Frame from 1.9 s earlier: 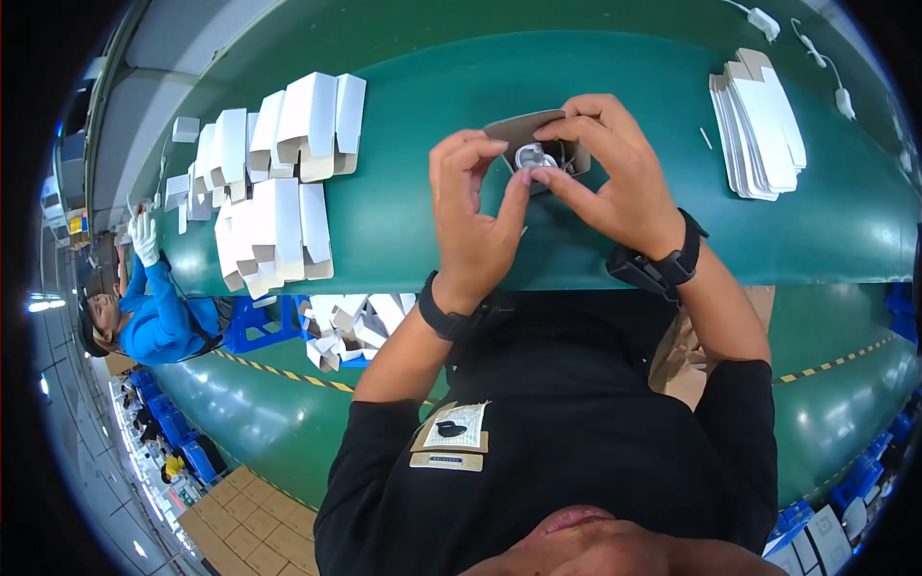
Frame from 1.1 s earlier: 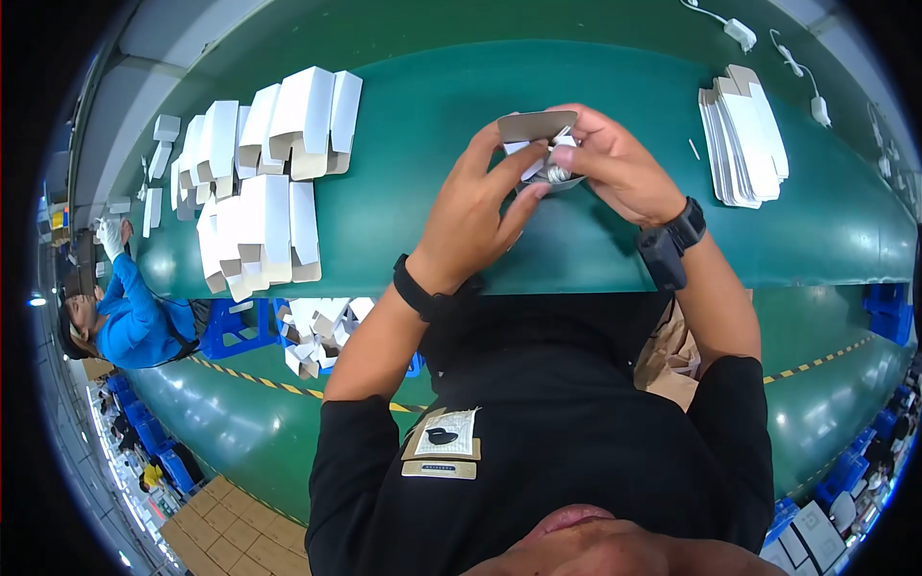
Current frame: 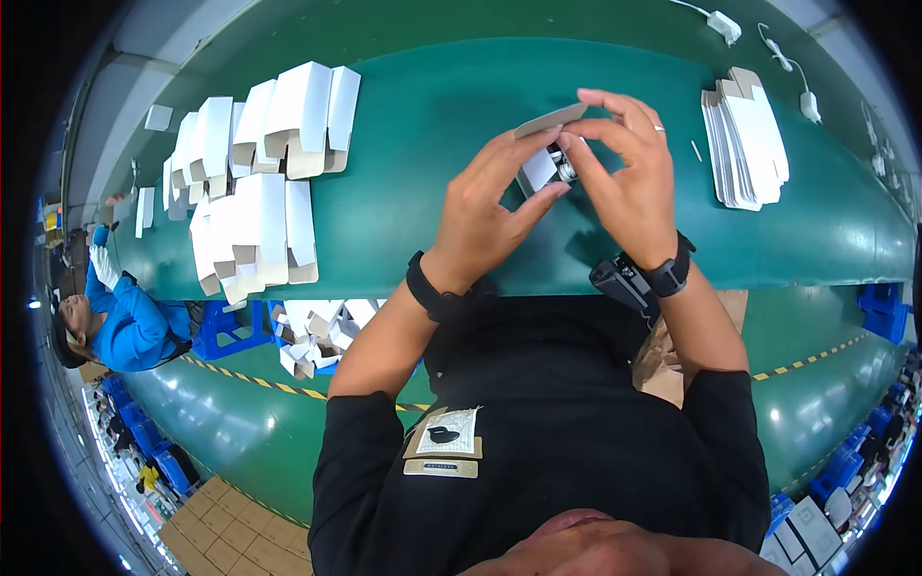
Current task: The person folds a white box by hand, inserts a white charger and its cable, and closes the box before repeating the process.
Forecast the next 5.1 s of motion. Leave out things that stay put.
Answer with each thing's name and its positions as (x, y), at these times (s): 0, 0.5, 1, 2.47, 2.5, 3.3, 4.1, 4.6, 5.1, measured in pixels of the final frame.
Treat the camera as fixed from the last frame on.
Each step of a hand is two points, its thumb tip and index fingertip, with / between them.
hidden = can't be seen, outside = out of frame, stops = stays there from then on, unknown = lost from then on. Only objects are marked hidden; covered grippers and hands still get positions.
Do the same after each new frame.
white cardboard box: (547, 153) (549, 147) (551, 139) (547, 146) (548, 146) (547, 150) (551, 147) (547, 143) (530, 144)
left hand: (561, 187)/(553, 136) (558, 177)/(553, 126) (542, 163)/(525, 122) (536, 163)/(543, 126) (539, 162)/(546, 127) (532, 165)/(552, 132) (531, 169)/(562, 134) (530, 171)/(569, 137) (503, 157)/(527, 125)
right hand: (574, 140)/(574, 132) (573, 160)/(554, 149) (576, 138)/(572, 110) (574, 163)/(560, 130) (576, 161)/(561, 129) (576, 178)/(558, 147) (575, 167)/(563, 135) (579, 164)/(570, 141) (557, 162)/(554, 116)

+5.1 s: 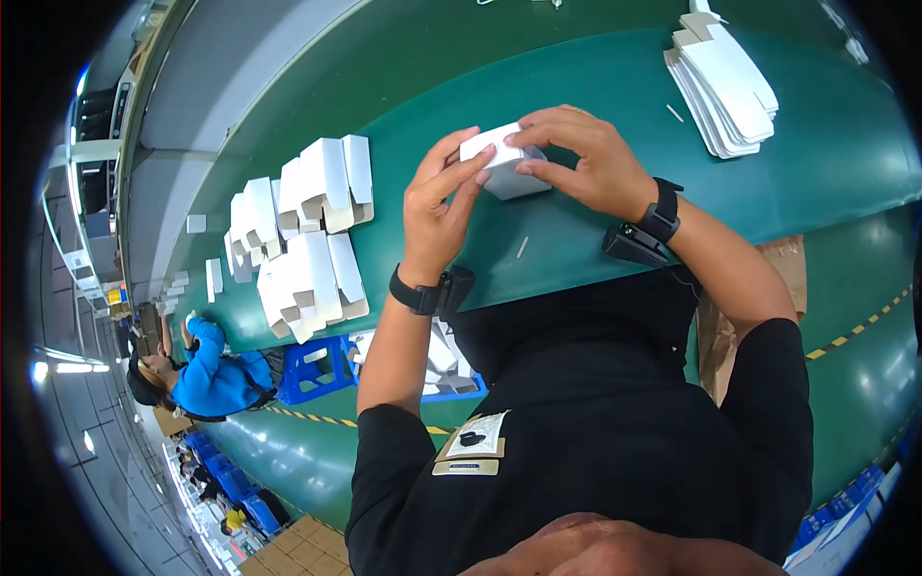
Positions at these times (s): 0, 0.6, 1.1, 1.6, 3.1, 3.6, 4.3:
white cardboard box: (503, 160) (504, 187) (492, 165) (499, 153) (317, 136) (315, 93) (270, 115)
left hand: (486, 178)/(494, 146) (489, 190)/(487, 156) (512, 172)/(493, 138) (532, 174)/(485, 127) (477, 138)/(458, 130) (511, 150)/(510, 144) (511, 154)/(508, 157)
right hand: (532, 168)/(511, 130) (509, 187)/(485, 148) (519, 158)/(512, 123) (531, 161)/(510, 134) (440, 62)/(423, 41) (340, 68)/(332, 53) (721, 104)/(739, 71)

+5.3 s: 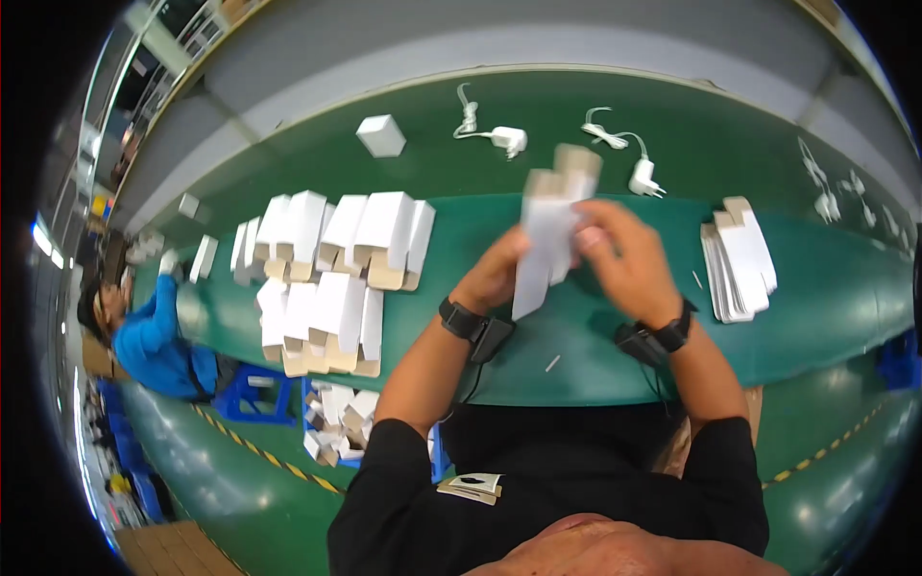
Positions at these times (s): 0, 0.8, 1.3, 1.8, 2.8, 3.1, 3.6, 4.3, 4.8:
white cardboard box: (549, 230) (563, 282) (579, 270) (590, 282) (579, 249) (505, 154) (499, 126) stops
white cardboard box: hidden hidden hidden hidden hidden hidden hidden (765, 257) (744, 218)
left hand: (520, 232)/(556, 196) (582, 267)/(576, 218) (580, 272)/(562, 210) (570, 274)/(568, 220) (576, 250)/(587, 234) (504, 157)/(526, 160) (557, 202)/(562, 201) (600, 257)/(601, 260) (605, 266)/(607, 249)
right hand: (583, 241)/(584, 206) (608, 263)/(600, 231) (605, 244)/(594, 230) (603, 253)/(593, 239) (633, 219)/(626, 199) (640, 208)/(634, 192) (699, 217)/(716, 189) (752, 278)/(752, 279) (755, 257)/(761, 265)

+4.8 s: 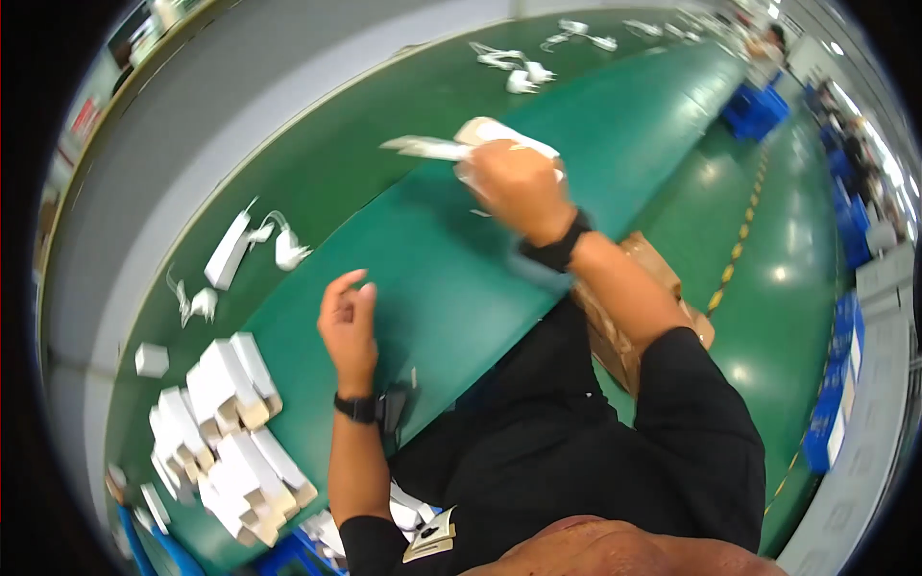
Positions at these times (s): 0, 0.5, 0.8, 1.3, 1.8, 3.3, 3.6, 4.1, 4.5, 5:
white cardboard box: (439, 148) (331, 291) (381, 314) (434, 283) (436, 262) (443, 247) (442, 258) (435, 255) (436, 239) (228, 280)
left hand: (365, 289)/(360, 274) (331, 309)/(318, 265) (374, 306)/(356, 258) (391, 274)/(374, 247) (393, 262)/(374, 239) (415, 261)/(383, 228) (401, 255)/(386, 244) (379, 253)/(379, 251) (363, 251)/(355, 241) (354, 264)/(381, 275)
right hand: (477, 166)/(487, 167) (363, 272)/(349, 261) (417, 282)/(402, 269) (413, 242)/(398, 240) (415, 217)/(397, 210) (435, 198)/(422, 201) (418, 218)/(402, 222) (407, 240)/(384, 218) (409, 241)/(385, 218) (312, 172)/(317, 168)

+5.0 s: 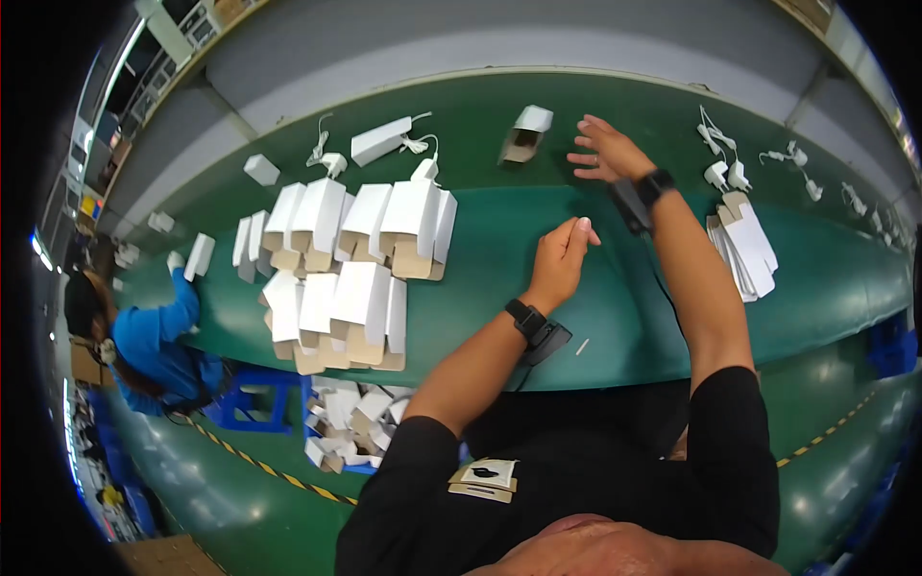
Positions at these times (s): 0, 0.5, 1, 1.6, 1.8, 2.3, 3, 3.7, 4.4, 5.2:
white cardboard box: hidden hidden (758, 241) (674, 192) (604, 184) (632, 258) (627, 258) (620, 282) (630, 272) (624, 270)
left hand: (585, 220)/(592, 245) (572, 222)/(577, 244) (571, 223)/(573, 248) (658, 244)/(646, 184) (636, 228)/(611, 173) (651, 261)/(642, 215) (638, 227)/(624, 191) (640, 250)/(626, 214) (624, 268)/(616, 226) (605, 250)/(602, 225)
right hand: (586, 123)/(583, 122) (701, 222)/(717, 198) (731, 265)/(734, 266) (695, 240)/(696, 219) (632, 243)/(624, 220) (670, 223)/(659, 210) (661, 216)/(656, 194) (671, 222)/(662, 212) (642, 245)/(634, 234) (628, 254)/(617, 230)

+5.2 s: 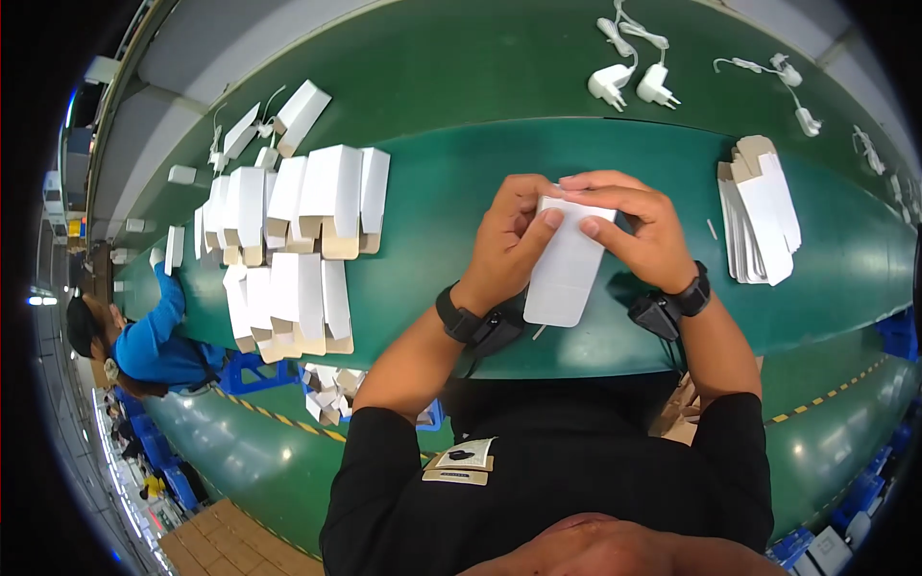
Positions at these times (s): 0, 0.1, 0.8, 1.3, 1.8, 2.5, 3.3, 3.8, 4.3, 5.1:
white cardboard box: (568, 259) (567, 251) (553, 203) (532, 157) (531, 143) (476, 58) (465, 65) stops
white cardboard box: hidden hidden hidden hidden hidden (786, 196) (565, 243) (560, 256) (574, 265) (569, 265)
left hand: (554, 218)/(551, 182) (550, 214)/(548, 175) (571, 226)/(524, 153) (565, 200)/(509, 136) (555, 186)/(502, 135) (480, 80)/(444, 64) (568, 248)/(575, 163) (544, 226)/(536, 169) (569, 241)/(556, 178) (555, 222)/(555, 177)
right hand: (586, 223)/(570, 190) (587, 206)/(573, 175) (598, 175)/(579, 159) (543, 192)/(552, 133) (565, 155)/(579, 131) (781, 225)/(783, 228) (622, 245)/(611, 212) (588, 235)/(573, 193) (602, 221)/(590, 208) (597, 221)/(580, 202)

